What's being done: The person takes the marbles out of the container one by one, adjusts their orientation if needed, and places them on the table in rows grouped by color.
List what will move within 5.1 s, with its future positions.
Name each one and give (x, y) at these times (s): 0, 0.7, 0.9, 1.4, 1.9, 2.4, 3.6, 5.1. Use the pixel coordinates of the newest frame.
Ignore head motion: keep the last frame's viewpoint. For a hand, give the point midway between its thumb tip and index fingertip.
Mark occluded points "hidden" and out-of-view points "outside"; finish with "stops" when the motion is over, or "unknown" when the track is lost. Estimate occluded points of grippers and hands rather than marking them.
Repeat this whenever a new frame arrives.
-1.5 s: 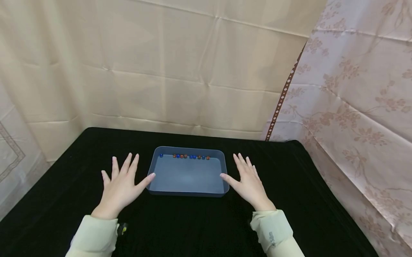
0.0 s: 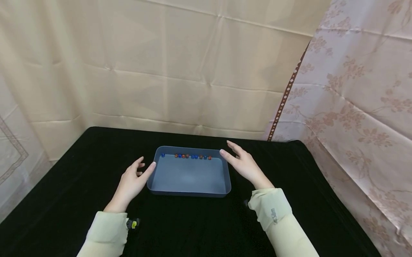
left hand: (148, 160) (151, 164) (151, 165) (150, 166) (151, 167) (151, 168) stops
right hand: (224, 145) (219, 139) (217, 138) (213, 136) (211, 135) (209, 140) (209, 155) (207, 159)

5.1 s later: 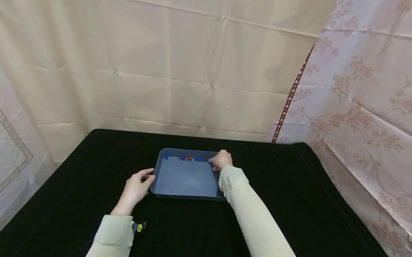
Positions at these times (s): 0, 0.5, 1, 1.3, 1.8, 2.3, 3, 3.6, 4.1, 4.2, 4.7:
amber glass marble: hidden (210, 161) (211, 159) (212, 156) (212, 152) (209, 151) (195, 155) (187, 161) (180, 175) (180, 179) (178, 195)
right hand: (211, 162) (212, 162) (212, 158) (213, 154) (212, 151) (210, 150) (196, 153) (189, 162) (181, 178) (180, 182) (178, 198)

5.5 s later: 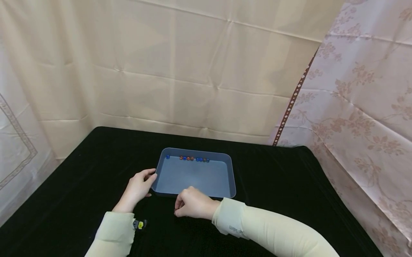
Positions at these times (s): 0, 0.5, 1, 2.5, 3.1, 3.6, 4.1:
right hand: (175, 214) (175, 216) (176, 216) (175, 210) (177, 194) (182, 175) (191, 153)

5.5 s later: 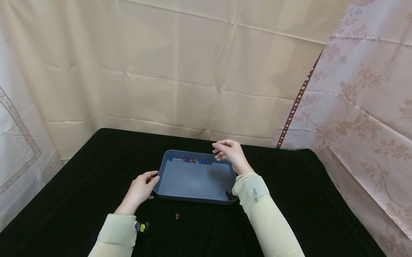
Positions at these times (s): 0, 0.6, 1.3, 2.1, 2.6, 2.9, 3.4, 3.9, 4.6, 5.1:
right hand: (214, 145) (214, 148) (211, 156) (210, 163) (209, 164) (209, 164) (209, 165) (210, 165) (209, 163) (210, 160)

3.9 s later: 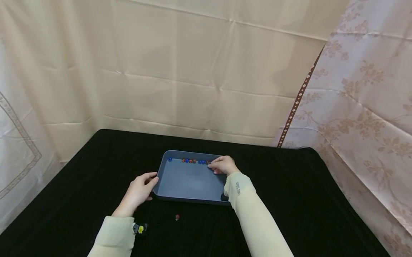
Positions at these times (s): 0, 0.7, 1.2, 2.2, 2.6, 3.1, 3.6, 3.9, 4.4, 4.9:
blue glass marble: (210, 163) (210, 163) (209, 162) (214, 152) (214, 153) (208, 157) (201, 169) (197, 177) (191, 194) (189, 210)
right hand: (210, 165) (209, 163) (210, 160) (216, 149) (217, 150) (210, 157) (201, 170) (198, 178) (192, 195) (190, 212)

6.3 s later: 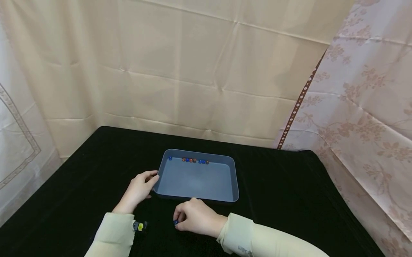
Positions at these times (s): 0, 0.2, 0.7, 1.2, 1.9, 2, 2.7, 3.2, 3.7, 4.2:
right hand: (176, 226) (175, 226) (173, 226) (173, 227) (172, 222) (172, 218) (176, 193) (178, 185) (180, 182) (182, 179)

